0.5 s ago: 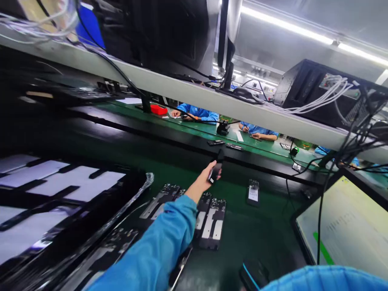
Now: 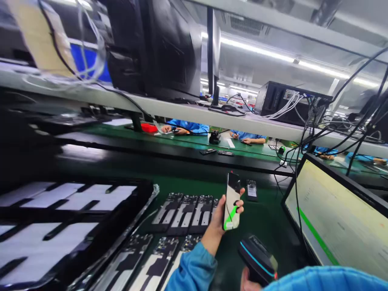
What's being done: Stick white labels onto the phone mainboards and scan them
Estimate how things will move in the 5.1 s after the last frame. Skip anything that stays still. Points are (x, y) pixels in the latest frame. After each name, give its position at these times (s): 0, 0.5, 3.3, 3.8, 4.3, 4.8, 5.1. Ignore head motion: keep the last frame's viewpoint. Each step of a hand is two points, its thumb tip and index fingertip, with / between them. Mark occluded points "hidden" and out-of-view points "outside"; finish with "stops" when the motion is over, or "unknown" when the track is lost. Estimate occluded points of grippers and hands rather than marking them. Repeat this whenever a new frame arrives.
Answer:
black handheld barcode scanner: hidden (248, 280) hidden (273, 275) (264, 260) (256, 247) (253, 248)
open black phone chassis: (232, 201) (236, 245) (237, 233) (245, 285) stops
white-labelled phone battery: hidden hidden hidden hidden (90, 188) (194, 189) (234, 219)
left hand: (223, 192)/(240, 190) (242, 222)/(241, 222) (233, 225)/(230, 224) (252, 260)/(253, 244) (98, 186)/(99, 182) (193, 183)/(193, 177) (237, 212)/(237, 206)

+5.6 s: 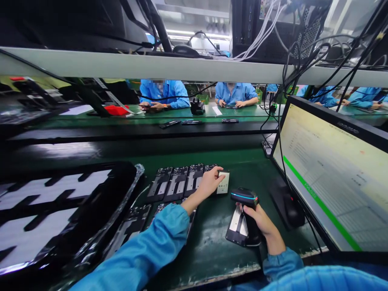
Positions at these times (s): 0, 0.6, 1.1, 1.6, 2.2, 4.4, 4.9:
black handheld barcode scanner: (244, 197) (258, 188) (268, 226) (247, 202) (272, 235) (251, 211) (242, 217)
open black phone chassis: (238, 226) (241, 228) (239, 249) (238, 247) (242, 250) (238, 146) (238, 146)
open black phone chassis: (210, 170) (210, 170) (210, 170) (210, 170) (210, 170) (236, 195) (227, 205)
white-labelled phone battery: (223, 183) (242, 222) (238, 245) (239, 244) (239, 248) (238, 147) (238, 147)
left hand: (223, 176)/(223, 170) (241, 217)/(245, 208) (238, 238)/(240, 228) (236, 243)/(237, 235) (237, 264)/(229, 231) (228, 193)/(235, 184) (231, 188)/(231, 190)
right hand: (243, 207)/(239, 203) (257, 193)/(250, 192) (265, 238)/(253, 224) (247, 213)/(240, 205) (265, 246)/(263, 236) (234, 227)/(243, 208) unknown

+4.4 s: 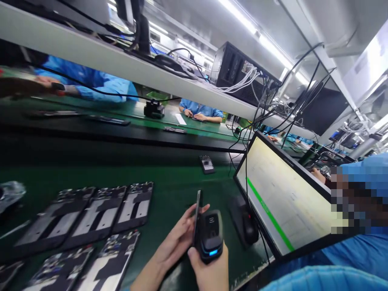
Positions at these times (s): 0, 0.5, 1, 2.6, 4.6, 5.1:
black handheld barcode scanner: (210, 235) (202, 243) (189, 256) hidden (194, 207) (192, 213)
open black phone chassis: (198, 218) (184, 232) (182, 223) (171, 221) (163, 241) (163, 241)
left hand: (189, 217)/(197, 205) (192, 211)/(191, 213) (173, 209)/(176, 221) (177, 213)/(172, 223) outside unknown

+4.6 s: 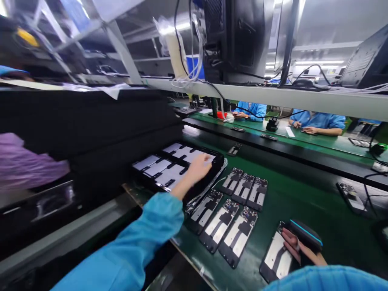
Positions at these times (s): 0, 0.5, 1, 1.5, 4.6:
black handheld barcode scanner: (305, 235) (303, 240) (302, 246) (301, 246) (315, 283)
open black phone chassis: (234, 150) (234, 150) (234, 150) (234, 150) (297, 227)
white-labelled phone battery: hidden (183, 149) (277, 197) (285, 210) (316, 180)
left hand: (213, 167)/(214, 162) (184, 145)/(185, 144) (271, 187)/(273, 179) (279, 201)/(280, 194) (300, 210)/(296, 208)

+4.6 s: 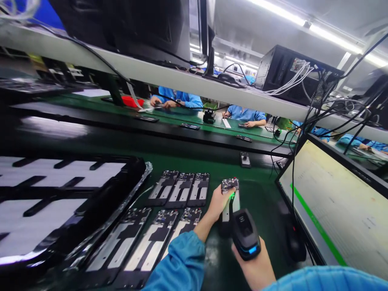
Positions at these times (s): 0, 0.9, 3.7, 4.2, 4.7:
black handheld barcode scanner: (245, 234) (239, 215) hidden (245, 212) (245, 222)
open black phone chassis: (230, 202) (228, 207) (248, 161) stops
white-labelled phone battery: hidden hidden hidden outside (227, 201)
left hand: (234, 187)/(233, 187) (223, 187)/(223, 197) (83, 185)/(90, 177) (19, 183)/(11, 179) (223, 195)/(225, 188)
right hand: (236, 243)/(240, 239) (226, 222)/(232, 220) unknown

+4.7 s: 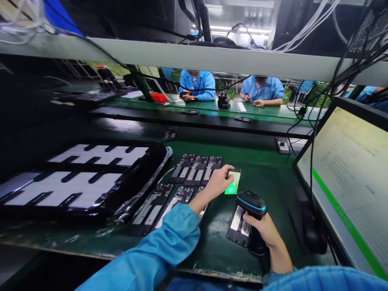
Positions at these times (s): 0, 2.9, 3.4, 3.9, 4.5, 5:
black handheld barcode scanner: (252, 205) hidden hidden (258, 240) (231, 225) (232, 213)
open black phone chassis: (212, 170) hidden hidden (235, 212) (231, 194) (229, 190)
white-labelled phone battery: (232, 183) (259, 144) stops

